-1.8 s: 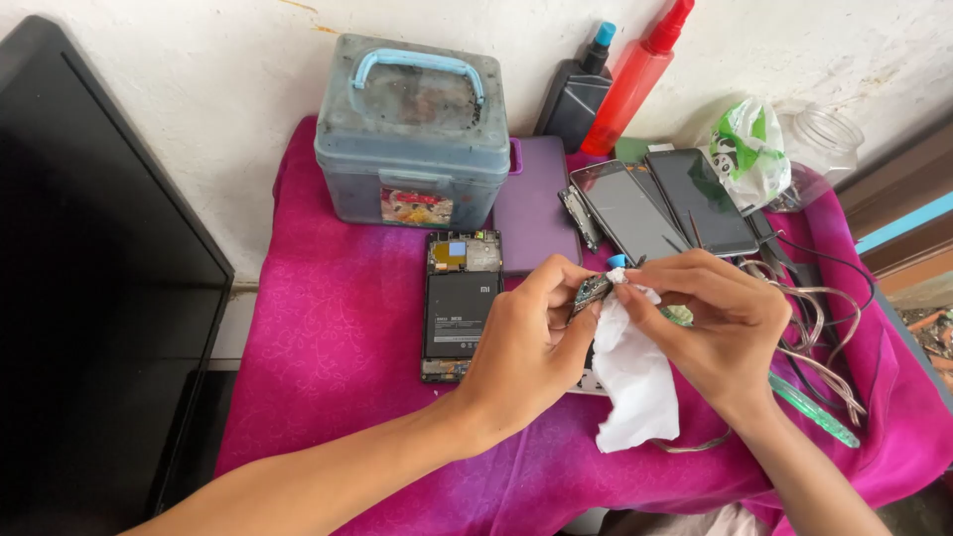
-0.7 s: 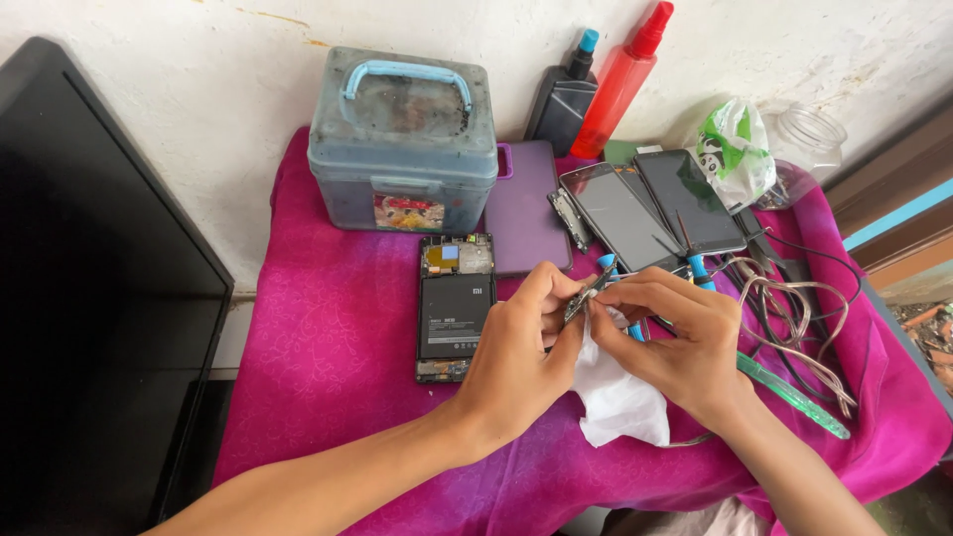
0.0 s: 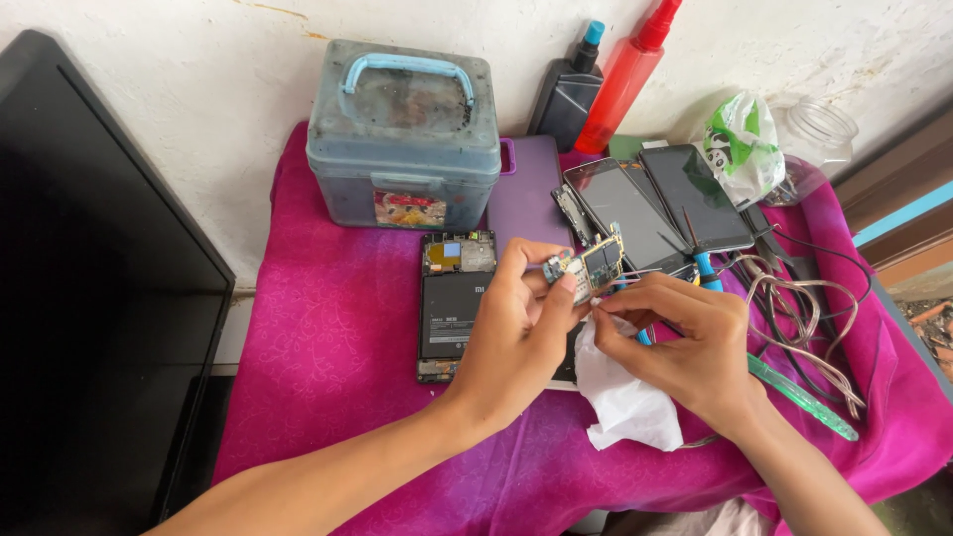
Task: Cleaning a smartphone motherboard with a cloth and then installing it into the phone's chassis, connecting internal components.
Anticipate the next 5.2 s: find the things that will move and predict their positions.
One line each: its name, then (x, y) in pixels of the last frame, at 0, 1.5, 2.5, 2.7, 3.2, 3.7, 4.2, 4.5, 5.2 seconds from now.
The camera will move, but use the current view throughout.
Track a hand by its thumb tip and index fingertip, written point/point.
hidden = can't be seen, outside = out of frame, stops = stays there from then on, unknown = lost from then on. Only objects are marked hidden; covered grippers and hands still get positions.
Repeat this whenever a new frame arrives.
left hand: (571, 281)/(578, 256) (588, 288)/(585, 253) (588, 289)/(586, 253) (589, 287)/(585, 249) (581, 287)/(576, 249) (580, 290)/(577, 256) (591, 296)/(593, 261) (596, 305)/(602, 271) (591, 304)/(594, 271)
right hand: (598, 309)/(605, 314) (628, 284)/(625, 296) (610, 293)/(608, 302) (606, 307)/(605, 313) (598, 318)/(598, 330) (592, 323)/(597, 330) (592, 322)/(598, 333) (614, 303)/(616, 310) (599, 325)/(606, 327)

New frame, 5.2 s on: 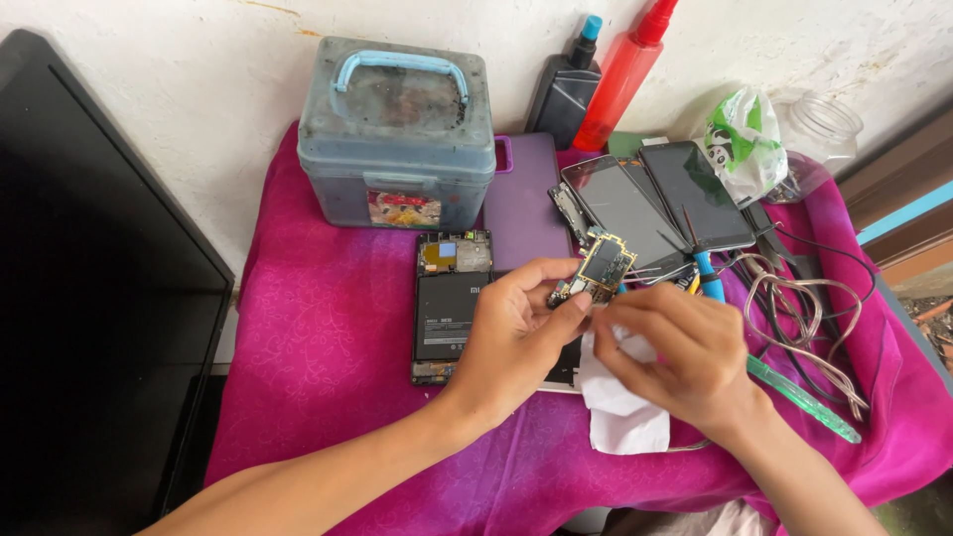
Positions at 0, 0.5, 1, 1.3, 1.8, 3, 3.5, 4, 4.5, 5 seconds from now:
smartphone motherboard: (596, 271) (611, 278) (609, 277) (607, 280) (604, 277) (565, 281) (543, 298) (567, 333) (563, 335) (556, 319)
white cleaning cloth: (622, 396) (628, 384) (626, 386) (624, 378) (617, 387) (662, 360) (624, 377) (619, 386) (615, 402) (632, 358)
left hand: (588, 300)/(591, 266) (590, 298)/(616, 267) (582, 298)/(610, 269) (580, 299)/(610, 268) (571, 298)/(604, 264) (551, 249)/(567, 257) (513, 229)/(611, 313) (572, 262)/(622, 353) (570, 265)/(596, 384) (556, 249)/(612, 305)
right hand: (596, 321)/(602, 323) (618, 293)/(620, 292) (607, 297)/(608, 297) (611, 289)/(612, 289) (588, 311)/(588, 311) (675, 257)/(667, 257) (601, 315)/(599, 300) (601, 320)/(600, 312) (588, 332)/(586, 335) (676, 283)/(678, 282)

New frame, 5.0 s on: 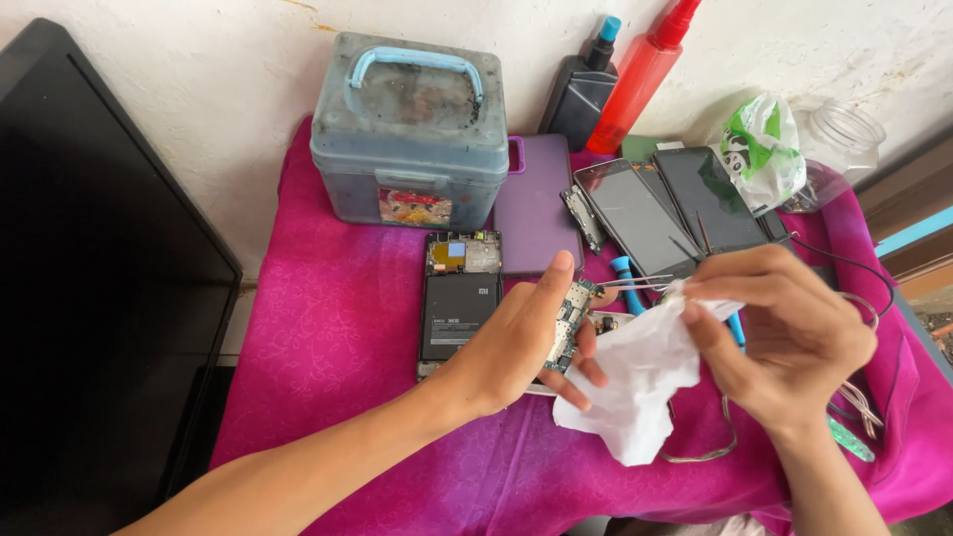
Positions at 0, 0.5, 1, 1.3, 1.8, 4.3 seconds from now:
smartphone motherboard: (566, 325) (578, 346) (576, 362) (577, 365) (579, 356) (479, 212)
white cleaning cloth: (643, 368) (609, 424) (604, 418) (598, 428) (597, 430) (780, 333)
left hand: (569, 253)/(623, 312) (583, 267)/(559, 359) (592, 278)/(608, 379) (595, 282)/(592, 384) (578, 276)/(616, 328) (477, 181)/(487, 148)
right hand: (691, 293)/(693, 292) (597, 355)/(589, 345) (606, 335)/(600, 319) (601, 349)/(594, 337) (587, 360)/(588, 355) unknown

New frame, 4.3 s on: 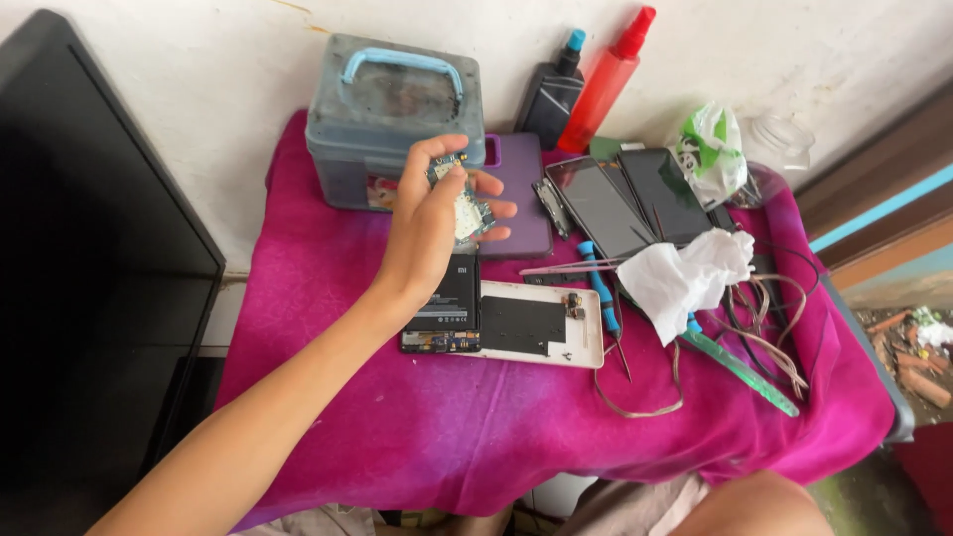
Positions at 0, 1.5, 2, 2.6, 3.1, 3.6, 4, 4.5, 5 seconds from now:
smartphone motherboard: (463, 201) (569, 199) (562, 208) (595, 198) (676, 215) (691, 254) (703, 271) stops
open phone chassis with battery: (447, 295) (443, 298) (448, 294) (449, 268) (556, 254) (570, 275) (579, 277) (585, 287) (584, 291)
left hand: (462, 173)/(471, 145) (459, 249)/(418, 239) (484, 279)/(396, 215) (490, 267)/(441, 188) (594, 261)/(572, 150) (605, 288)/(605, 183) (614, 291)/(607, 242) (612, 301)/(607, 266) (614, 305)/(612, 257)

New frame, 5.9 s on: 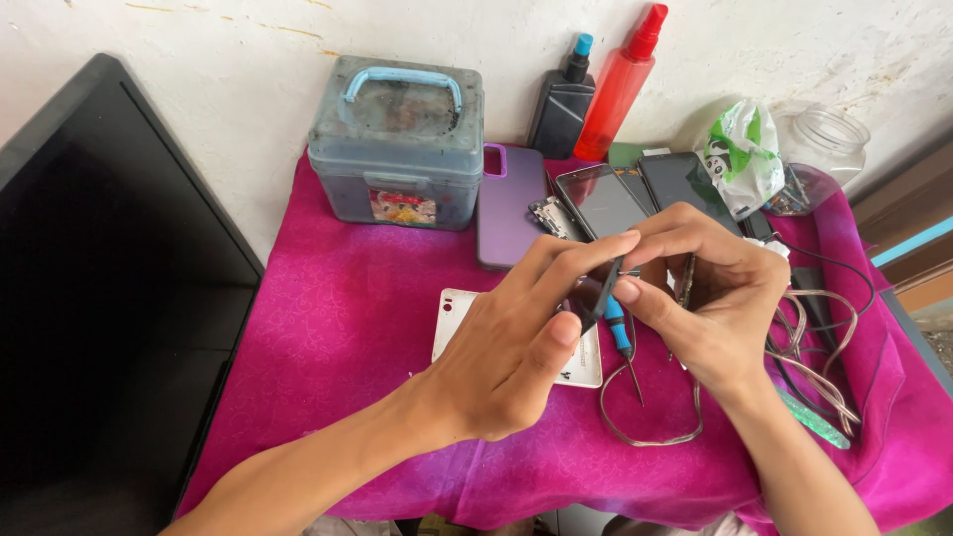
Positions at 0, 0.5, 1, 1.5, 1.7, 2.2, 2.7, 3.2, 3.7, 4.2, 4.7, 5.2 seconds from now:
smartphone motherboard: (686, 283) (683, 281) (687, 285) (683, 289) (687, 291) (683, 277) (682, 284) (688, 281) (645, 256) (634, 253) (607, 270) (604, 267)
open phone chassis with battery: (588, 301) (587, 301) (586, 324) (562, 317) (564, 320) (533, 340) (540, 350) (549, 351) (540, 336) (530, 326) (536, 341) (541, 347)
left hand: (567, 323)/(628, 240) (562, 312)/(624, 248) (625, 378)/(613, 233) (636, 388)/(602, 229) (639, 391)/(600, 230) (488, 227)/(611, 264) (516, 245)/(613, 300) (512, 227)/(624, 290) (498, 221)/(603, 270) (485, 215)/(598, 272) (515, 228)/(610, 277) (518, 230)/(614, 275)
right hand: (617, 271)/(628, 263) (613, 268)/(622, 273) (626, 285)/(628, 279) (631, 291)/(634, 293) (630, 290)/(638, 296) (627, 277)/(637, 270) (605, 280)/(625, 267) (700, 205)/(668, 247) (659, 266)/(657, 225) (649, 264)/(655, 207) (614, 286)/(654, 253) (614, 279)/(660, 261)

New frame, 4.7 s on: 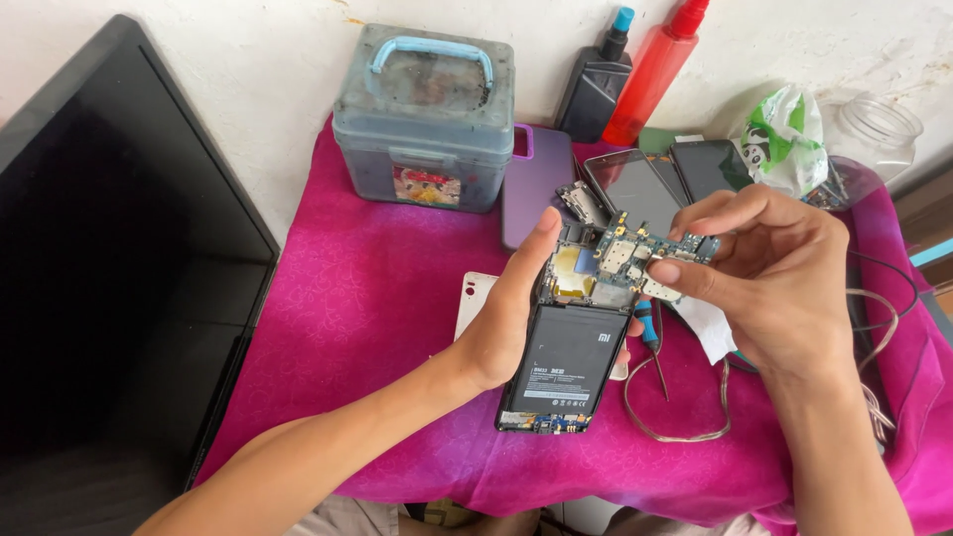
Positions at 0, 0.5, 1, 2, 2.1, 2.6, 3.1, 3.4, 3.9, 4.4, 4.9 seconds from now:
smartphone motherboard: (648, 259) (645, 257) (637, 252) (662, 237) (659, 237) (616, 269) (606, 284) (600, 279) stops
open phone chassis with battery: (569, 331) (572, 337) (573, 340) (557, 336) (561, 339) (554, 344) (558, 343) (557, 341) stops
left hand: (552, 211)/(651, 267) (554, 214)/(653, 265) (564, 215)/(654, 275) (566, 205)/(642, 280) (576, 217)/(648, 291) (586, 218)/(646, 290) (583, 216)/(633, 313) (574, 212)/(635, 298) (566, 208)/(635, 280) stops
right hand: (654, 277)/(700, 243) (654, 269)/(708, 251) (649, 268)/(705, 266) (676, 251)/(715, 231) (672, 254)/(711, 232) (635, 287)/(668, 261) (625, 292)/(656, 267) (618, 295)/(648, 266) (627, 276)/(642, 270) (626, 271)/(643, 249) (633, 270)/(655, 254)

